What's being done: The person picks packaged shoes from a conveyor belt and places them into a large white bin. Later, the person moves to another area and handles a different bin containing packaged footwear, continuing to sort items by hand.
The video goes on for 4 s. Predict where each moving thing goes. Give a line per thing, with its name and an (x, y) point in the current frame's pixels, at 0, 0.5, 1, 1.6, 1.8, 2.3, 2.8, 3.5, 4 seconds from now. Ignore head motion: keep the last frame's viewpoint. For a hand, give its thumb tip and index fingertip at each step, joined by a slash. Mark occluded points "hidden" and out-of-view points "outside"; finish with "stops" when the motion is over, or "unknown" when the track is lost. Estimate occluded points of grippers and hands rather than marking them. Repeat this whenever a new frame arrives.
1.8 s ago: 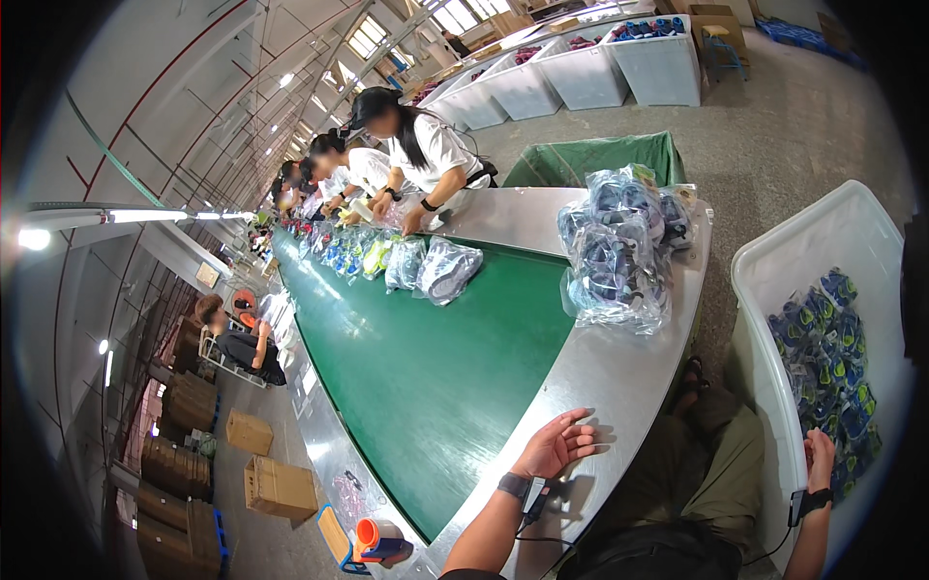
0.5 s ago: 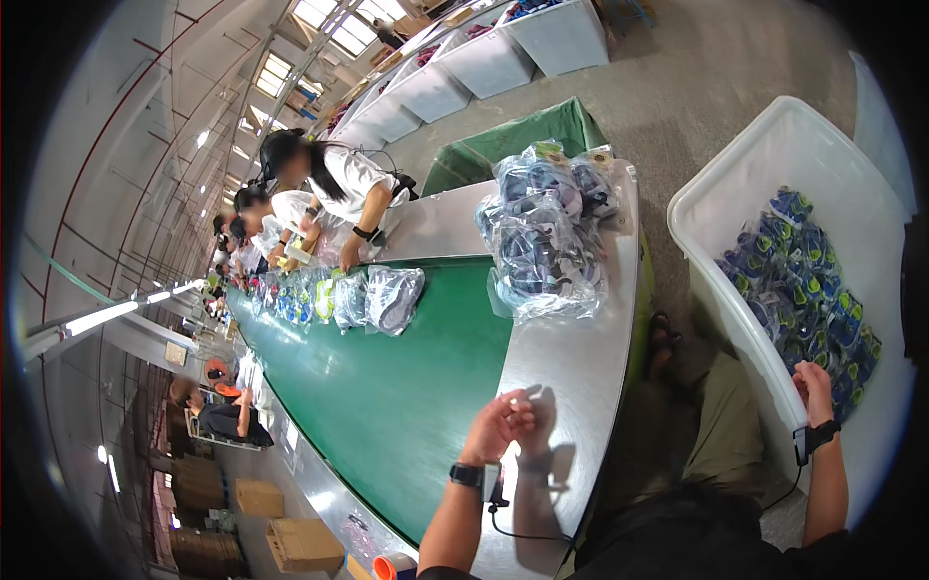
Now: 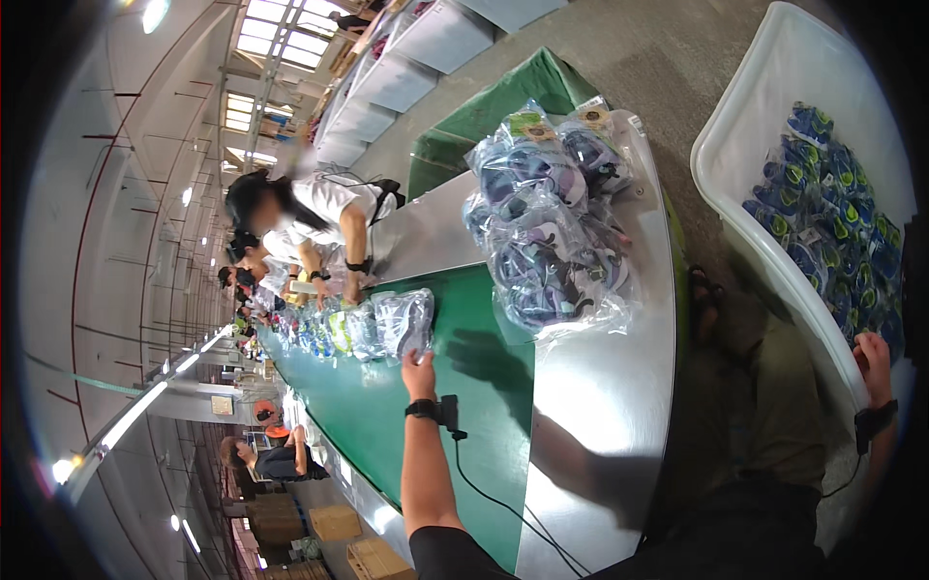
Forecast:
bagged light blue and purple shoes: (406, 322) (415, 331) (446, 373) (538, 433) (598, 459) (640, 474) (643, 474) (679, 504) (747, 500)
left hand: (430, 351)/(416, 348) (444, 359)/(410, 349) (415, 398)/(435, 384) (493, 460)/(517, 442) (568, 488)/(542, 457) (609, 506)/(573, 474) (610, 511)/(587, 479) (607, 478)/(633, 458) (664, 446)/(681, 422)
right hand: (864, 335)/(860, 342) (872, 337)/(865, 346) (867, 324)/(858, 336) (841, 348)/(837, 337) (772, 413)/(771, 392) (696, 499)/(691, 451) (690, 500)/(685, 451) (712, 448)/(690, 459) (756, 465)/(727, 470)

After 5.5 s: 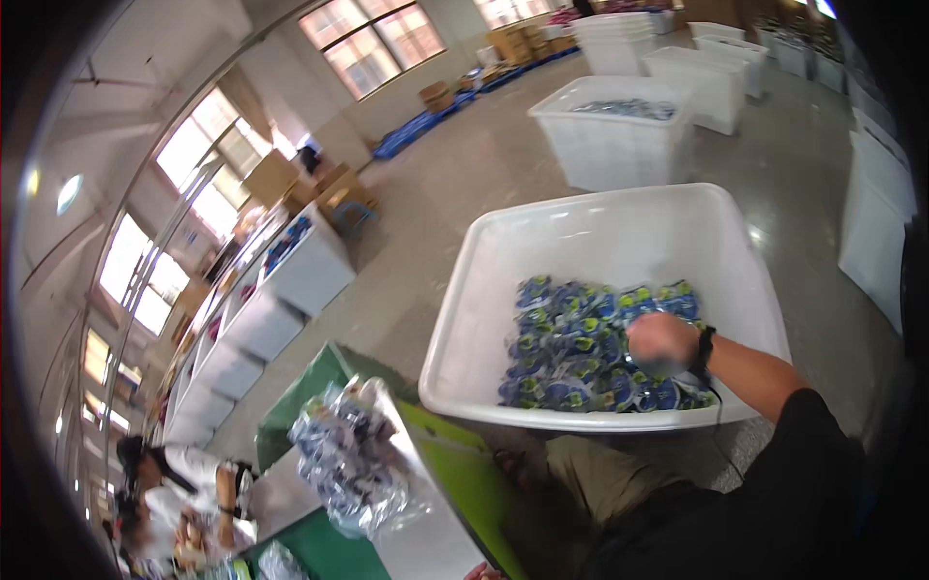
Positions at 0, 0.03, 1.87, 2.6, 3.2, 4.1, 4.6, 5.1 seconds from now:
bagged light blue and purple shoes: (283, 563) (283, 563) (283, 563) (280, 561) outside (536, 556) (580, 345) hidden
left hand: (485, 577)/(486, 565) (485, 579)/(485, 567) outside outside outside outside/(500, 554) (460, 553)/(462, 535) (453, 572)/(453, 560)
right hand: (639, 320)/(637, 331) (630, 339)/(629, 348) (618, 406)/(618, 392) (623, 406)/(623, 394) (611, 411)/(608, 396) (535, 512)/(538, 525) (603, 279)/(596, 291) (638, 249)/(636, 262)

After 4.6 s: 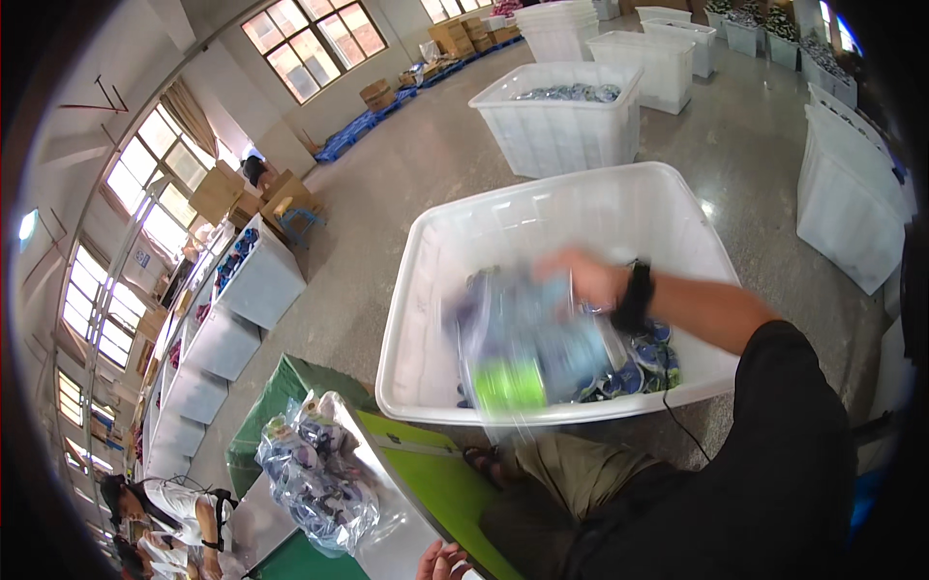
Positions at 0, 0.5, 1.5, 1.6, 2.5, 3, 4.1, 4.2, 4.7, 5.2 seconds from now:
bagged blue and lime shoes: outside outside outside outside outside outside (492, 541) (509, 532) (530, 479) (557, 276)
left hand: (441, 561)/(440, 543) outside/(436, 567) outside/(441, 579) outside/(447, 579) outside outside outside (481, 574)/(476, 569) (504, 548)/(487, 532) (483, 576)/(473, 566)
right hand: (547, 271)/(541, 284) (584, 235)/(583, 249) (556, 431)/(551, 407) (559, 429)/(551, 405) (575, 406)/(562, 387) (575, 407)/(562, 389) outside/(450, 574) outside/(463, 568) (570, 479)/(524, 455) (602, 327)/(587, 298)

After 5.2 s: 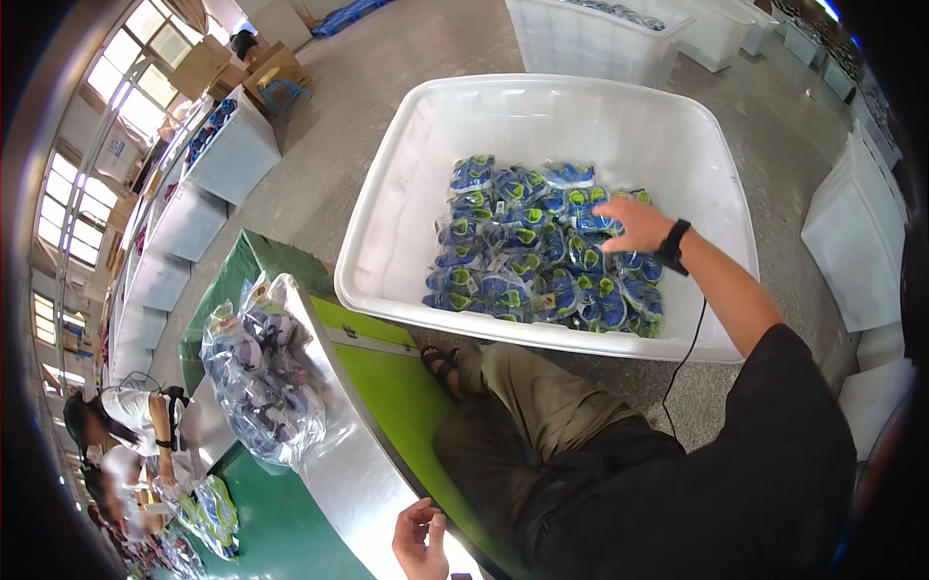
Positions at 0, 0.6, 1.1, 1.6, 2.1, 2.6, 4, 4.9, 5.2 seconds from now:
left hand: (435, 514)/(425, 500) (415, 502)/(414, 493) (419, 500)/(414, 488) (413, 499)/(408, 488) (402, 496)/(399, 485) (394, 501)/(395, 495) (386, 503)/(389, 504) stops
right hand: (608, 249)/(597, 212) (545, 343)/(535, 317) (556, 326)/(543, 303) (557, 324)/(545, 302) (555, 332)/(543, 305) (553, 339)/(546, 307) (545, 341)/(538, 311) stops

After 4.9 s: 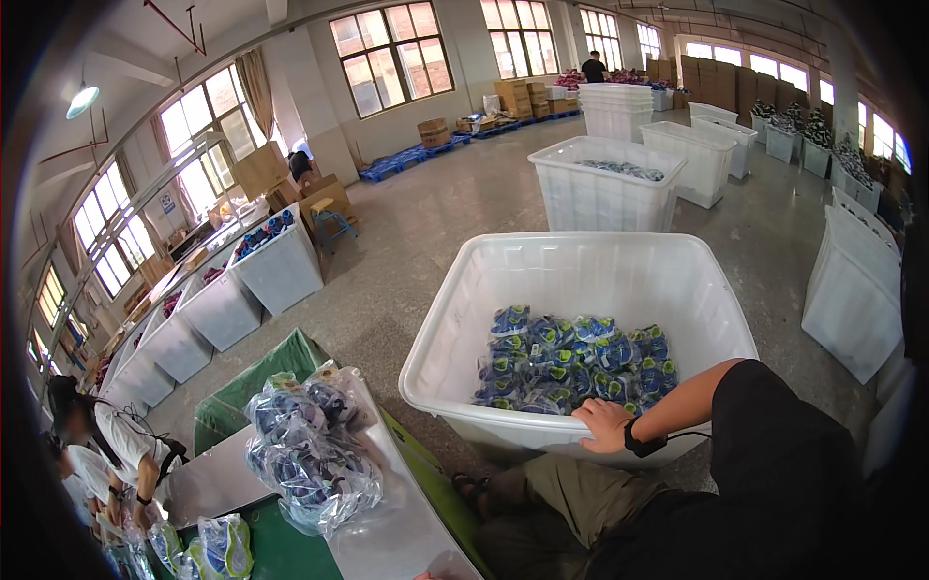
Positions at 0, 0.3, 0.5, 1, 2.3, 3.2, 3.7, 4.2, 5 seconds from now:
bagged blue and lime shoes: (225, 547) (225, 547) (225, 547) (225, 547) (225, 547) (225, 547) (225, 547) (225, 547) (276, 546)
left hand: outside outside outside outside outside (437, 579)/(438, 575) (438, 578)/(437, 570) (365, 575)/(365, 568) (285, 567)/(276, 572)

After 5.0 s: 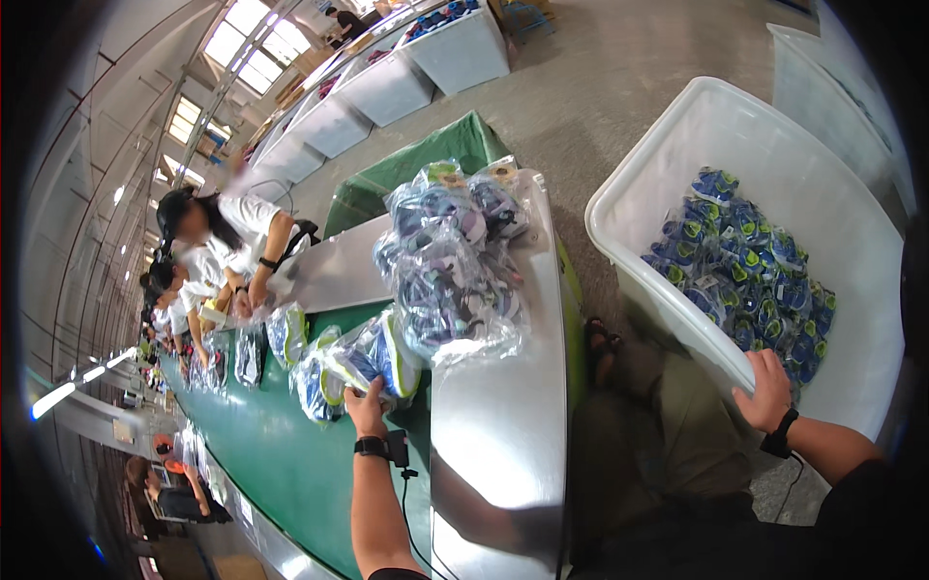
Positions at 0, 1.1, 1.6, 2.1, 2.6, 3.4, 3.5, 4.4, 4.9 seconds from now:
bagged blue and lime shoes: (374, 360) (464, 437) (662, 441) (762, 340) (778, 275) stops
bagged blue and lime shoes: (318, 380) (318, 380) (318, 380) (318, 380) (318, 380) (318, 380) (318, 380) (439, 449) (466, 444)
left hand: (377, 378)/(365, 381) (447, 478)/(412, 446) (653, 476)/(644, 438) (621, 503)/(621, 476) (504, 496)/(508, 480) (324, 400)/(314, 402) (324, 398)/(317, 402) (391, 489)/(377, 478) (430, 473)/(403, 450)
right hand: (742, 392)/(751, 356) (714, 420)/(728, 377) (693, 515)/(687, 501) (820, 384)/(828, 334) (797, 359)/(800, 330) (753, 385)/(761, 363) (754, 385)/(762, 363) (748, 385)/(759, 359) (740, 399)/(752, 365)

